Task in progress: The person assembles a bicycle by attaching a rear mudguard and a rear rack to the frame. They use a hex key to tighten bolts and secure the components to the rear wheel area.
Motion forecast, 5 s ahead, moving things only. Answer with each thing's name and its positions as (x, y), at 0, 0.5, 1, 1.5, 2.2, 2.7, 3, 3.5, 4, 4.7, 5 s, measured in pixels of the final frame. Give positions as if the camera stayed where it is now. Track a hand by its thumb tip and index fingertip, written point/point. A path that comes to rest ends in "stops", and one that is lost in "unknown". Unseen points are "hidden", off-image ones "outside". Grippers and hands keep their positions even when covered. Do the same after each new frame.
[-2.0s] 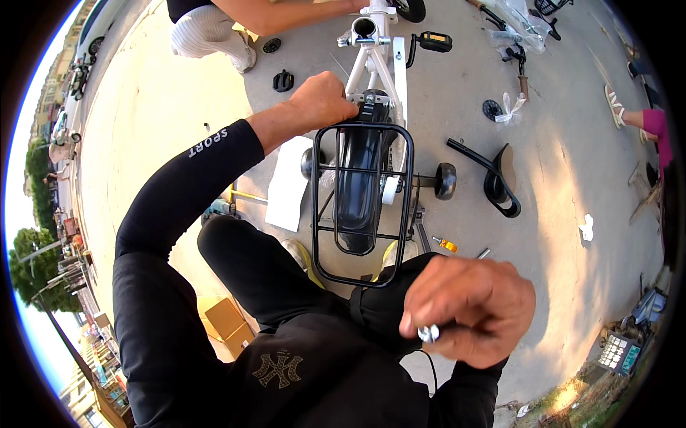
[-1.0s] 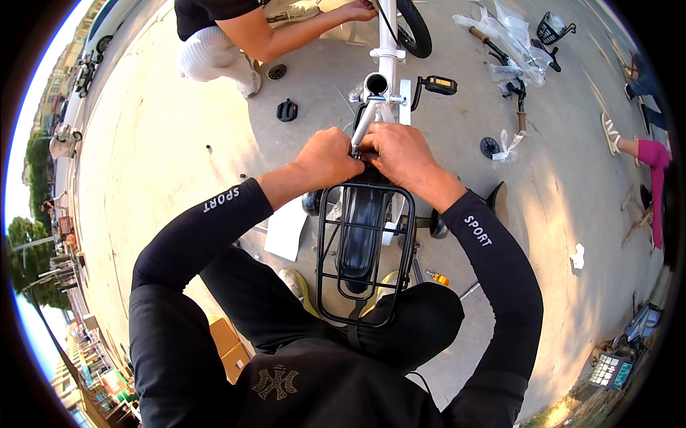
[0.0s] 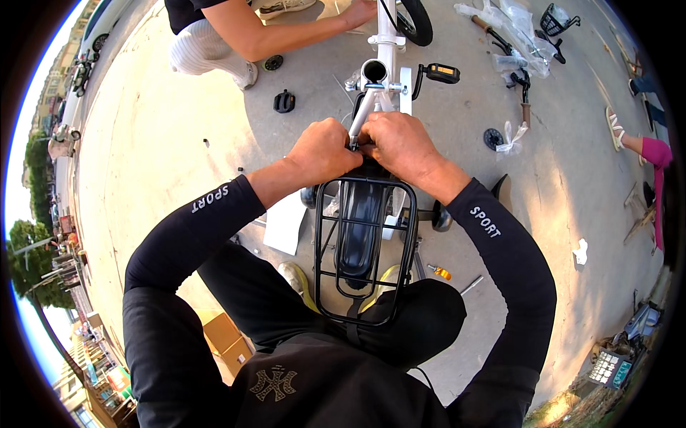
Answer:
black metal rear rack: (364, 248) (364, 248) (362, 248) (357, 241) (353, 237) (352, 237) (352, 237) (354, 237) (358, 242) (363, 250) (368, 247)
left hand: (351, 154)/(340, 155) (350, 154)/(338, 156) (347, 154)/(337, 157) (343, 155)/(335, 159) (340, 150)/(330, 150) (340, 149)/(332, 151) (339, 149)/(331, 151) (345, 152)/(338, 155) (354, 140)/(343, 148) (350, 113)/(359, 114) (376, 119)/(371, 116)
right hand: (368, 146)/(368, 144) (369, 146)/(370, 142) (367, 146)/(368, 143) (361, 148)/(360, 142) (357, 141)/(358, 136) (355, 137)/(356, 133) (356, 139)/(354, 134) (354, 140)/(355, 133) (412, 133)/(408, 123) (414, 205)/(412, 199) (437, 245)/(443, 242)

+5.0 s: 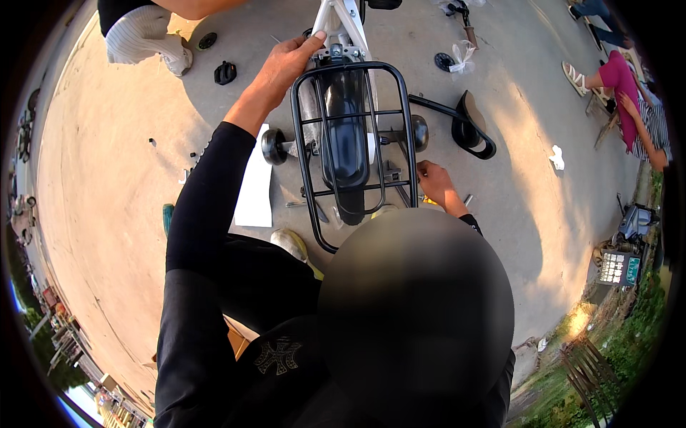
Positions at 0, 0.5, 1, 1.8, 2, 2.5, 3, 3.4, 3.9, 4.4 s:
black metal rear rack: (354, 150) (354, 150) (354, 150) (354, 150) (354, 150) (354, 150) (341, 146) (264, 156) (283, 157) (388, 141)
small black nut cap: hidden hidden (382, 142) (415, 181) stops
left hand: (321, 36)/(314, 47) (290, 40)/(293, 44) (266, 48)/(284, 47) (272, 45)/(284, 42) (272, 45)/(282, 42) (287, 73)/(285, 64) (267, 193)/(267, 171) (220, 191)/(219, 182) (223, 182)/(224, 174) (221, 194)/(222, 187)
right hand: (415, 168)/(419, 165) (390, 185)/(397, 178) (372, 147)/(368, 143) (404, 185)/(411, 178) (397, 193)/(404, 184) (390, 140)/(393, 119) (374, 148)/(371, 132) (367, 148)/(364, 130) (380, 155)/(390, 134) (368, 159)/(373, 149)

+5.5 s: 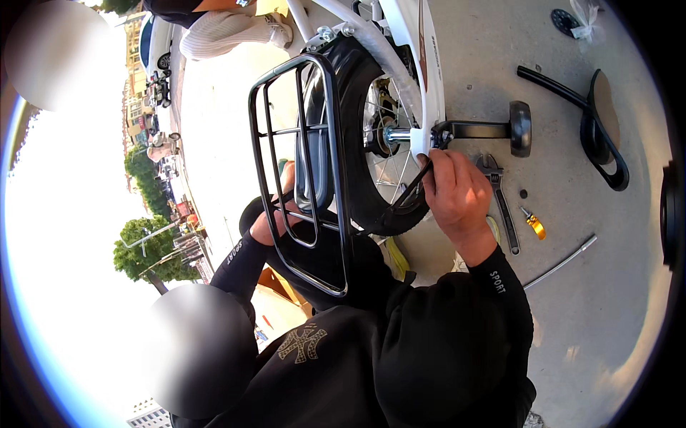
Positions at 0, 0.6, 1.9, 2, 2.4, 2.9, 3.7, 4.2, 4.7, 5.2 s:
black metal rear rack: (300, 171) (320, 166) (178, 180) (182, 172) (184, 168) (175, 169) (156, 186) (147, 192) (145, 209) (163, 198)
adjustable wrench: (501, 201) (488, 179) (479, 157) (474, 157) (485, 213) (473, 147) (475, 191) (473, 159) (473, 156) (472, 199)
left hand: (306, 162)/(314, 151) (327, 168)/(338, 155) (239, 158)/(278, 175) (240, 155)/(279, 176) (228, 155)/(272, 173) (227, 151)/(269, 168) (211, 166)/(253, 161) (212, 150)/(246, 165) (207, 157)/(243, 171) (219, 159)/(254, 172)
right hand: (426, 161)/(434, 154) (487, 175)/(495, 161) (467, 168)/(479, 162) (466, 165)/(477, 157) (468, 166)/(479, 160) (458, 161)/(473, 160) (455, 168)/(473, 163) (458, 170)/(469, 164) (465, 168)/(479, 152) (459, 171)/(472, 174)

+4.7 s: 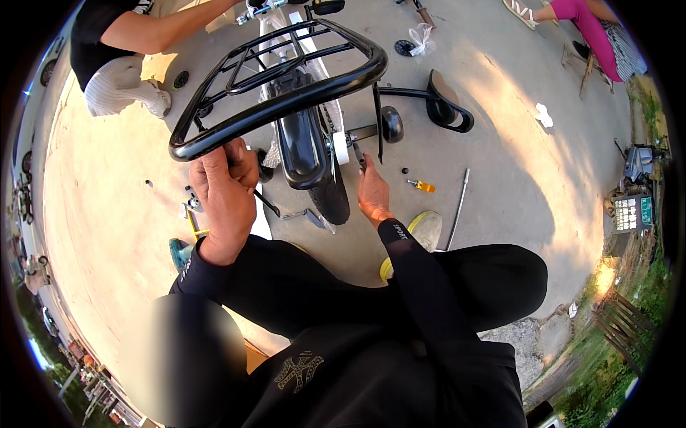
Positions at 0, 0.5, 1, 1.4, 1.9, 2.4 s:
black metal rear rack: (279, 83) (303, 82) (305, 86) (312, 79) (302, 75) (306, 74)
adjustable wrench: (361, 162) (376, 188) (364, 161) (363, 153) (379, 185) (364, 155)
left hand: (204, 137)/(236, 159) (220, 140)/(246, 161) (217, 142)/(242, 160) (221, 137)/(252, 155) stops

